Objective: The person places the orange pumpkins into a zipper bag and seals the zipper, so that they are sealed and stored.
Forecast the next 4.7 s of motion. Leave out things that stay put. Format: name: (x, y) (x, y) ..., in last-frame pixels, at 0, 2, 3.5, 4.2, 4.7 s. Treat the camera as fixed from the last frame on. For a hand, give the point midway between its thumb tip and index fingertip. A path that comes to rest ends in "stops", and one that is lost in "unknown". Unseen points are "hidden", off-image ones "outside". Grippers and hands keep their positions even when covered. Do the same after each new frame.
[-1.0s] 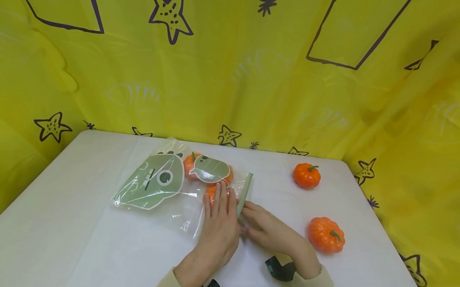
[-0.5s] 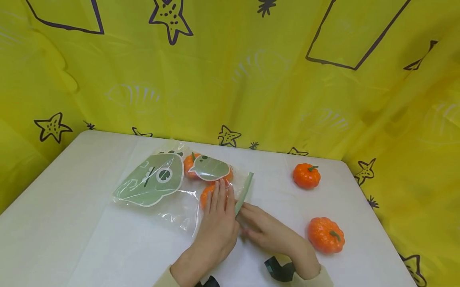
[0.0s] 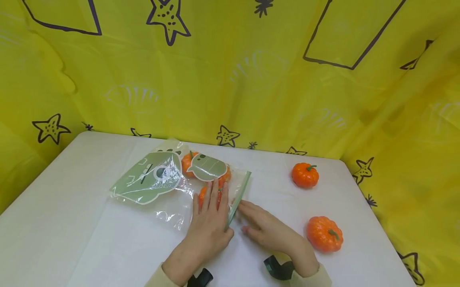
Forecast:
orange toy pumpkin: (325, 234) (320, 236) (264, 217) (255, 210) (246, 211)
right hand: (241, 217) (305, 216) (262, 216) (255, 210) (248, 211)

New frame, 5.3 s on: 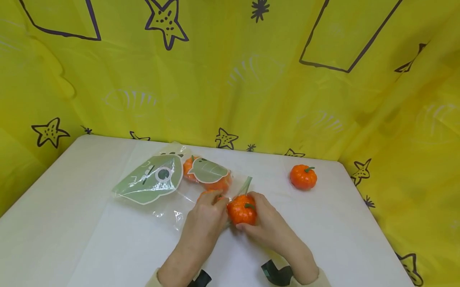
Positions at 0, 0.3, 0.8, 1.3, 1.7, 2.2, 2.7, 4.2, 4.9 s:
clear zipper bag with green dinosaur print: (181, 189) (181, 189) (184, 191) (184, 190) (182, 190) (182, 195) (176, 205) (176, 202) (174, 201)
orange toy pumpkin: (242, 210) (243, 212) (235, 213) (229, 218) (227, 215) (226, 212) (225, 209) (217, 208) (212, 207)
right hand: (245, 211) (246, 213) (242, 213) (238, 217) (242, 223) (241, 221) (241, 217) (238, 221) (237, 220)

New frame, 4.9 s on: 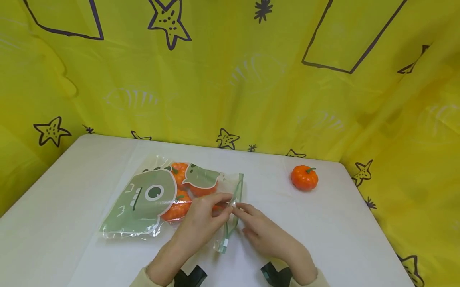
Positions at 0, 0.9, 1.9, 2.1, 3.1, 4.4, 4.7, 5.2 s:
orange toy pumpkin: (213, 207) (200, 209) stops
orange toy pumpkin: (304, 178) (304, 178) (304, 177) (304, 177) (303, 176) (279, 191) (279, 192) (272, 195)
right hand: (239, 220) (231, 223) (295, 181) (305, 179) (305, 175) (282, 190) (282, 190) (274, 194)

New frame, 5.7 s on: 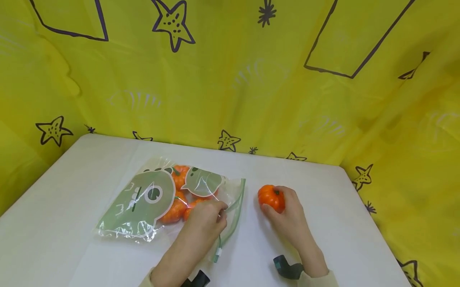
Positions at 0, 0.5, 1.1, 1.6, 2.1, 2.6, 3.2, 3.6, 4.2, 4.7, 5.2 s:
orange toy pumpkin: (197, 211) (197, 211) (197, 211) (197, 211) (197, 211) (195, 214) (192, 216) (193, 214) (188, 225) stops
orange toy pumpkin: (272, 199) (270, 199) (255, 202) (243, 212) (238, 211) (231, 214) (229, 214) (230, 205) (226, 213) (225, 205) (220, 209)
left hand: (228, 217) (231, 211) (235, 209) (238, 208) (239, 209) (239, 212) (241, 212) (240, 212) (240, 215) (239, 210) (242, 220)
right hand: (274, 198) (272, 198) (256, 203) (245, 213) (242, 212) (238, 217) (236, 218) (238, 211) (234, 219) (234, 212) (242, 206)

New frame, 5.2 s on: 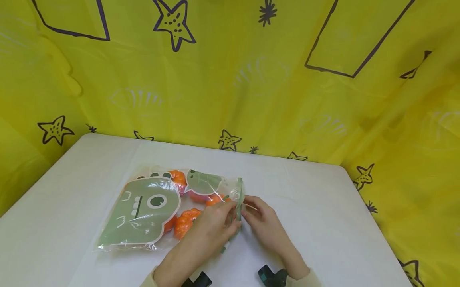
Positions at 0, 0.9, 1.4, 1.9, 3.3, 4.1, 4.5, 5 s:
clear zipper bag with green dinosaur print: (175, 210) (173, 214) (179, 217) (183, 224) (186, 216) (189, 213) (185, 208) (180, 206)
orange toy pumpkin: (190, 224) (192, 228) (199, 231) (202, 240) (202, 231) (205, 226) (201, 221) (196, 218)
orange toy pumpkin: (221, 208) (221, 212) (228, 214) (232, 222) (229, 212) (232, 208) (226, 202) (222, 200)
left hand: (243, 219) (235, 242) (245, 247) (247, 273) (249, 240) (246, 236) (242, 230) (233, 227)
right hand: (243, 206) (250, 200) (253, 194) (251, 195) (253, 199) (254, 194) (250, 216) (245, 247)

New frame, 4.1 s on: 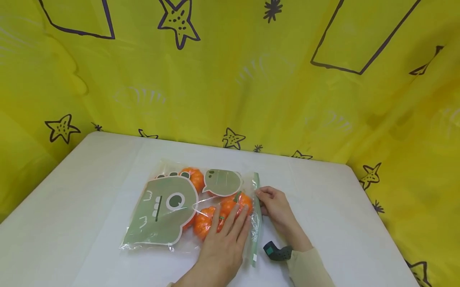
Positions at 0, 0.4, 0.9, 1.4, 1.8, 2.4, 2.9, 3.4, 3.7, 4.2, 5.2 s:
clear zipper bag with green dinosaur print: (193, 211) (189, 206) (184, 204) (185, 204) (185, 204) (185, 204) (185, 206) (187, 211) (189, 214) (191, 215) (201, 216)
orange toy pumpkin: (209, 224) (205, 219) (201, 217) (203, 217) (202, 217) (202, 217) (202, 219) (205, 226) (207, 228) (209, 230) (216, 232)
orange toy pumpkin: (236, 206) (230, 201) (226, 198) (227, 198) (227, 198) (226, 198) (228, 200) (230, 206) (233, 208) (234, 210) (244, 213)
left hand: (251, 235) (246, 229) (237, 226) (246, 228) (245, 228) (246, 229) (247, 232) (251, 241) (254, 246) (256, 251) (264, 261)
right hand: (259, 193) (254, 215) (249, 246) (253, 246) (253, 244) (251, 233) (250, 226) (253, 224) (255, 223) (256, 217) (266, 208)

